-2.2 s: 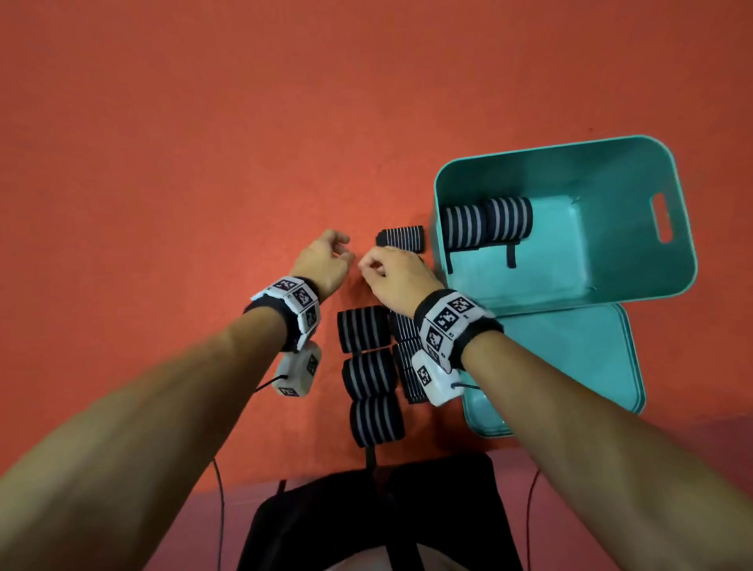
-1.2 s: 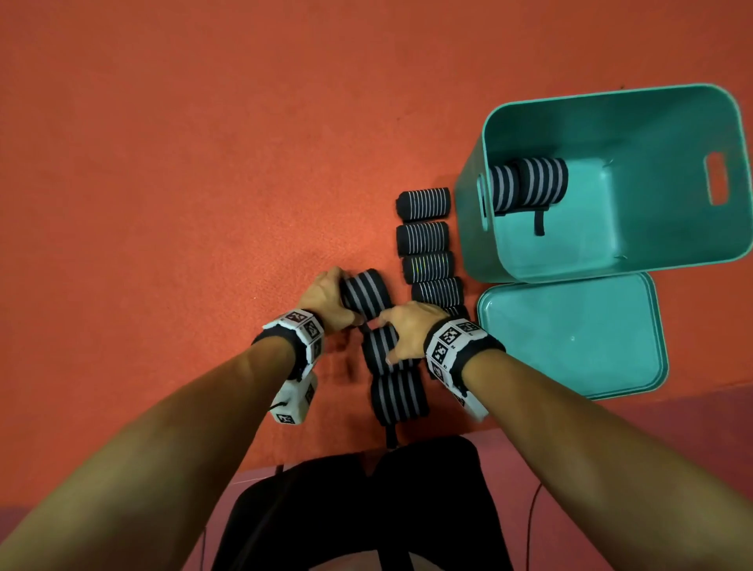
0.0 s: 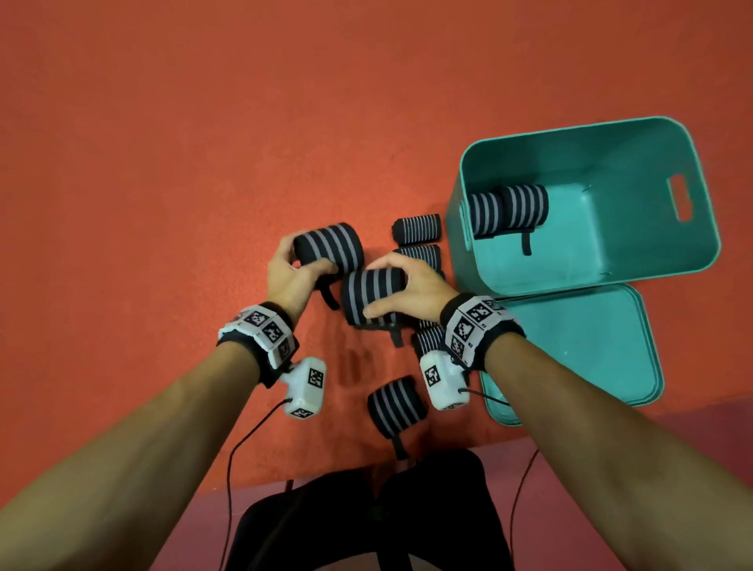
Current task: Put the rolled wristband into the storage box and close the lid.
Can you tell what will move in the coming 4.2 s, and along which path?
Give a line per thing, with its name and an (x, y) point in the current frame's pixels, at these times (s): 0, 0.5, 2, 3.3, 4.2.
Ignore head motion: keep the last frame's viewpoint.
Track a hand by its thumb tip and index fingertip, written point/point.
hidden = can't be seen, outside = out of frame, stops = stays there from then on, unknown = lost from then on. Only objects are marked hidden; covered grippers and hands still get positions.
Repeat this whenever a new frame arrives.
large rolled wristband with wide gray stripes: (329, 250) (508, 105) (505, 249) (519, 247) (492, 256)
large rolled wristband with wide gray stripes: (373, 295) (572, 162) (530, 250) (524, 254) (530, 245)
left hand: (335, 260)/(316, 233) (502, 136)/(448, 112) (482, 244)/(453, 242) (509, 223)/(495, 227) (374, 288)/(379, 285)
right hand: (366, 309)/(368, 269) (574, 156)/(586, 139) (548, 240)/(552, 229) (526, 236)/(537, 231) (388, 309)/(387, 315)

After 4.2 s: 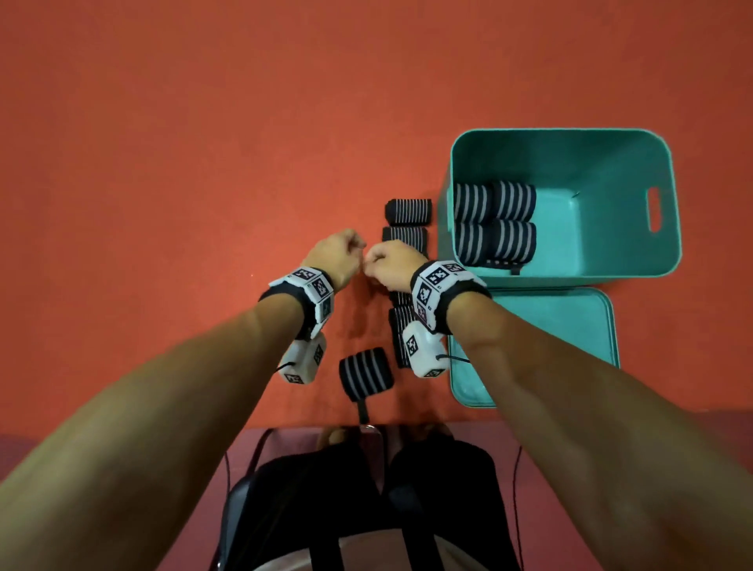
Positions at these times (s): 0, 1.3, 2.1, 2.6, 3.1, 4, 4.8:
large rolled wristband with wide gray stripes: (366, 373) (362, 356) (498, 142) (576, 182) (553, 201) stops
left hand: (356, 257)/(362, 255) (352, 359)/(353, 339) (511, 127)/(489, 132) (580, 175)/(556, 175) (550, 192)/(534, 186) (426, 129)/(425, 141) (375, 222)/(371, 205)
right hand: (365, 276)/(364, 281) (365, 353)/(363, 338) (528, 122)/(528, 118) (593, 170)/(597, 163) (572, 194)/(570, 192) (456, 109)/(455, 98) (398, 256)/(418, 234)

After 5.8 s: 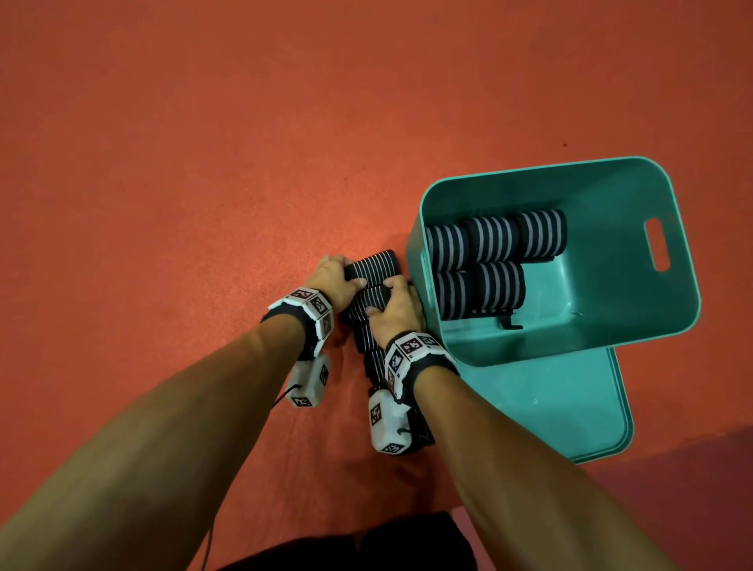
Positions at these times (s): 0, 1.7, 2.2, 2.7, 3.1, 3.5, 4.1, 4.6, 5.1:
small rolled wristband with thin stripes: (372, 268) (526, 263) (500, 271) (501, 272) (529, 268) (549, 272) stops
small rolled wristband with thin stripes: (371, 301) (549, 274) (541, 273) (532, 272) (563, 269) (572, 291) (547, 303) stops
left hand: (360, 278)/(349, 268) (524, 262)/(499, 255) (496, 271)/(482, 273) (502, 270)/(483, 264) (527, 274)/(521, 259) (556, 292)/(550, 282) (534, 262)/(533, 265) (544, 197)/(540, 206) (331, 239)/(338, 233)
right hand: (376, 306)/(386, 283) (569, 262)/(571, 254) unknown

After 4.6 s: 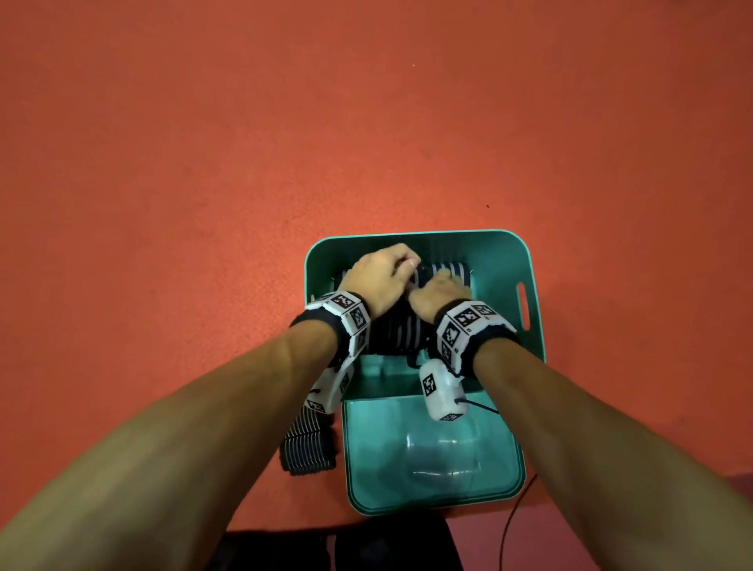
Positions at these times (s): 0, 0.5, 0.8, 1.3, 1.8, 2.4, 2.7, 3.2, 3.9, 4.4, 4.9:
small rolled wristband with thin stripes: (281, 360) (281, 360) (281, 360) (295, 357) (242, 355) (291, 239) (358, 259) (373, 293) (372, 300) stops
small rolled wristband with thin stripes: hidden (262, 406) (273, 399) (286, 390) (264, 392) (337, 268) (427, 284) (414, 293) (408, 300) stops
left hand: (411, 258)/(415, 264) (219, 279)/(231, 275) (251, 370)/(253, 342) (285, 368)/(285, 345) (232, 367)/(229, 349) (289, 256)/(268, 225) (351, 267)/(334, 249) (353, 295)/(346, 285) (362, 297)/(352, 281) (301, 236)/(312, 221) (235, 356)/(236, 331)
right hand: (411, 280)/(436, 281) (220, 337)/(216, 347) (270, 401)/(280, 362) (305, 392)/(304, 372) (271, 405)/(273, 379) (353, 281)/(368, 247) (428, 288)/(439, 272) (428, 293)/(425, 291) (417, 298)/(425, 281) (323, 266)/(317, 262) (247, 385)/(237, 353)

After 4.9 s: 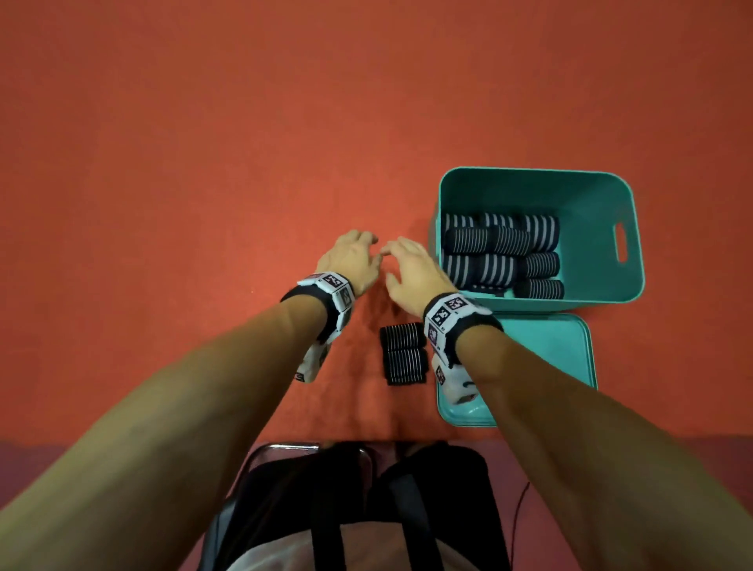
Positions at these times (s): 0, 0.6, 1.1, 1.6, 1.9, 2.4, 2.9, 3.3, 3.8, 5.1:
small rolled wristband with thin stripes: (402, 337) (406, 337) (379, 329) (346, 200) (396, 122) (524, 188) (517, 228) (507, 225) (534, 219) (546, 238)
small rolled wristband with thin stripes: (405, 366) (405, 366) (400, 367) (343, 238) (442, 156) (566, 214) (550, 236) (535, 240) (557, 243) (539, 270)
left hand: (378, 257)/(373, 242) (404, 341)/(398, 321) (364, 333)/(364, 317) (331, 201)/(333, 185) (387, 127)/(389, 107) (525, 184)/(517, 173) (516, 221)/(506, 213) (507, 221)/(499, 212) (535, 213)/(528, 204) (526, 237)/(529, 232)
right hand: (393, 277)/(383, 254) (411, 355)/(414, 327) (408, 371)/(405, 350) (342, 237)/(348, 217) (450, 159)/(456, 139) (585, 209)/(579, 203) (567, 230)/(561, 222) (549, 244)/(552, 219) (571, 179)/(559, 203) (554, 266)/(559, 268)

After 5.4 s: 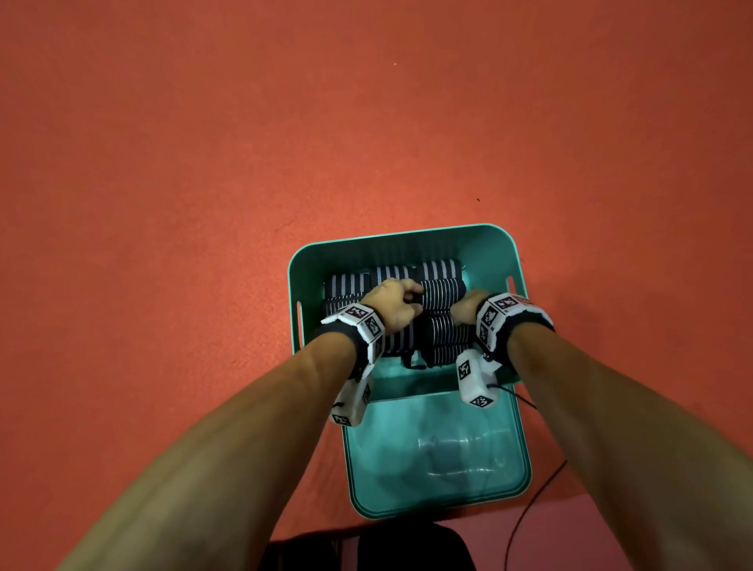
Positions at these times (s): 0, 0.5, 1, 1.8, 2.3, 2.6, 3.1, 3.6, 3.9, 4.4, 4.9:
teal plastic storage box lid: (435, 449) (435, 449) (435, 449) (435, 449) (435, 457) (440, 462) (403, 436) (392, 344) (398, 309) (407, 309) (411, 310)
left hand: (419, 303)/(422, 288) (400, 292)/(403, 282) (394, 446)/(400, 441) (369, 468)/(370, 430) (399, 525)/(397, 449) (378, 512)/(395, 439) (363, 414)/(350, 384) (319, 274)/(305, 270) (327, 238)/(317, 236) (335, 244)/(320, 235) (337, 236)/(323, 242)
right hand: (454, 312)/(463, 315) (410, 290)/(409, 294) (419, 435)/(426, 447) (430, 490)/(393, 435) (404, 530)/(397, 449) (394, 513)/(397, 453) (396, 421)/(419, 388) (475, 274)/(465, 246) (479, 226)/(467, 213) (475, 224)/(463, 216) (482, 228)/(470, 222)

